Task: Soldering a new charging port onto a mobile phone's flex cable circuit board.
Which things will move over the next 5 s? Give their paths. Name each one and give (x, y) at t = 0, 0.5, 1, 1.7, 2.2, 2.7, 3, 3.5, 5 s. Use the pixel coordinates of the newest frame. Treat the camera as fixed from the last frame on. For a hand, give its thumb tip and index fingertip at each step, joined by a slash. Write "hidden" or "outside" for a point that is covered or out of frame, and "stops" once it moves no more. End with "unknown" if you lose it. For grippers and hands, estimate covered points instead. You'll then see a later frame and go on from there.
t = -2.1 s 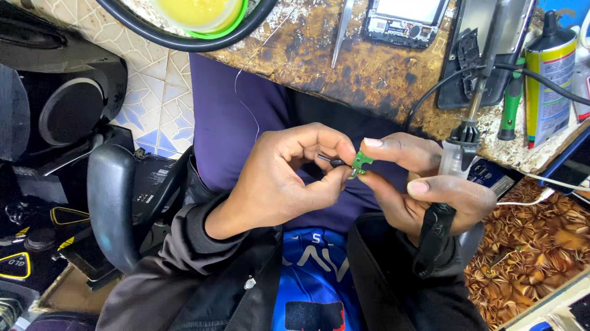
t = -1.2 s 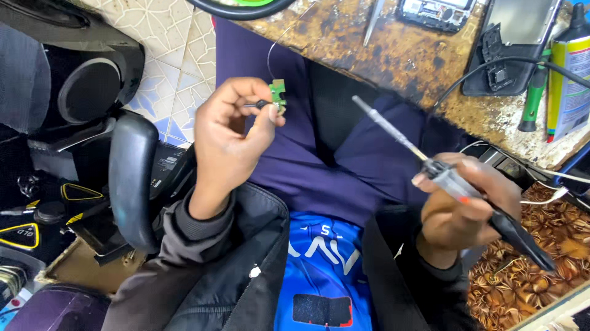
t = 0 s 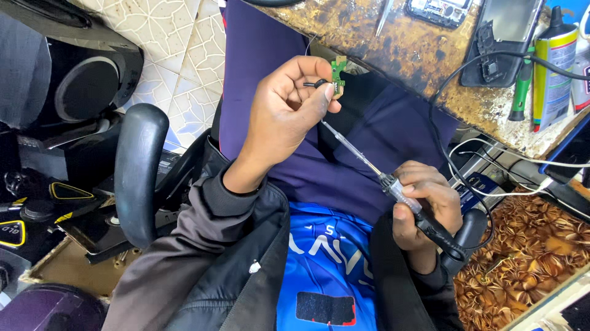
small green circuit board with charging port and black plug: (337, 77) (339, 78) (334, 81) (351, 114) (347, 119) (352, 118) (352, 118) (352, 113) (355, 110)
soldering iron with black handle: (394, 188) (395, 189) (427, 199) (463, 219) (479, 234) (472, 235) (471, 234) (467, 233) (448, 226)
left hand: (331, 89)/(332, 76) (333, 90)/(333, 77) (325, 94)/(326, 83) (335, 124)/(335, 114) (337, 130)/(340, 119) (343, 128)/(342, 116) (343, 130)/(343, 116) (341, 128)/(341, 113) (342, 125)/(342, 111)
right hand: (399, 207)/(412, 191) (400, 207)/(412, 192) (440, 222)/(445, 203) (489, 255)/(496, 222) (521, 279)/(508, 239) (504, 270)/(506, 234) (504, 272)/(507, 235) (499, 270)/(503, 235) (463, 252)/(477, 227)

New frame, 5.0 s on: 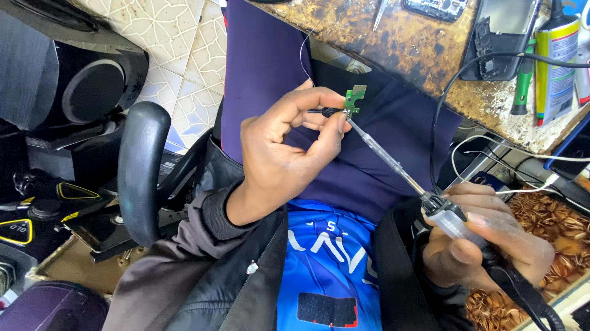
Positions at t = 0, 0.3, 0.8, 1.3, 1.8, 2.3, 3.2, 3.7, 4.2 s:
small green circuit board with charging port and black plug: (352, 101) (351, 99) (352, 101) (356, 71) (388, 51) (392, 54) (388, 62) (388, 67) (387, 68)
soldering iron with black handle: (449, 218) (454, 220) (449, 217) (511, 215) (513, 183) (506, 148) (501, 128) (489, 119) (486, 122)
left hand: (340, 117)/(339, 103) (342, 116)/(340, 100) (341, 116)/(339, 100) (345, 85)/(349, 74) (378, 72)/(372, 57) (375, 72)/(370, 68) (376, 73)/(373, 80) (376, 77)/(368, 81) (376, 79)/(366, 83)
right hand: (464, 243)/(478, 219) (476, 246)/(495, 228) (470, 242)/(485, 222) (542, 246)/(535, 223) (538, 200)/(538, 188) (535, 160)/(535, 149) (525, 136)/(530, 135) (519, 130)/(517, 124) (516, 124)/(512, 126)

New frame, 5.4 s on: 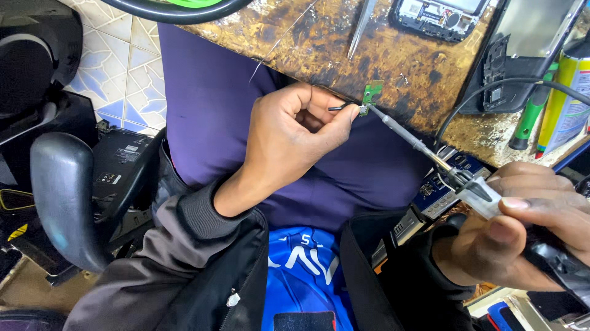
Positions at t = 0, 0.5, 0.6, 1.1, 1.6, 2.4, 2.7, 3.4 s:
small green circuit board with charging port and black plug: (369, 98) (369, 100) (369, 100) (246, 73) (325, 89) (323, 81) (324, 81) (352, 106)
soldering iron with black handle: (478, 195) (509, 208) (522, 207) (407, 191) (400, 202) (422, 213) (423, 214) (514, 225)
left hand: (355, 113)/(341, 115) (354, 112)/(341, 114) (352, 112)/(343, 117) (237, 103)/(230, 108) (303, 111)/(299, 116) (305, 105)/(299, 110) (305, 105)/(299, 110) (334, 123)/(324, 126)
right hand: (505, 225)/(510, 212) (563, 251)/(542, 222) (578, 254)/(558, 217) (438, 212)/(437, 189) (423, 220)/(425, 202) (450, 233)/(455, 214) (450, 233)/(456, 215) (543, 267)/(525, 238)

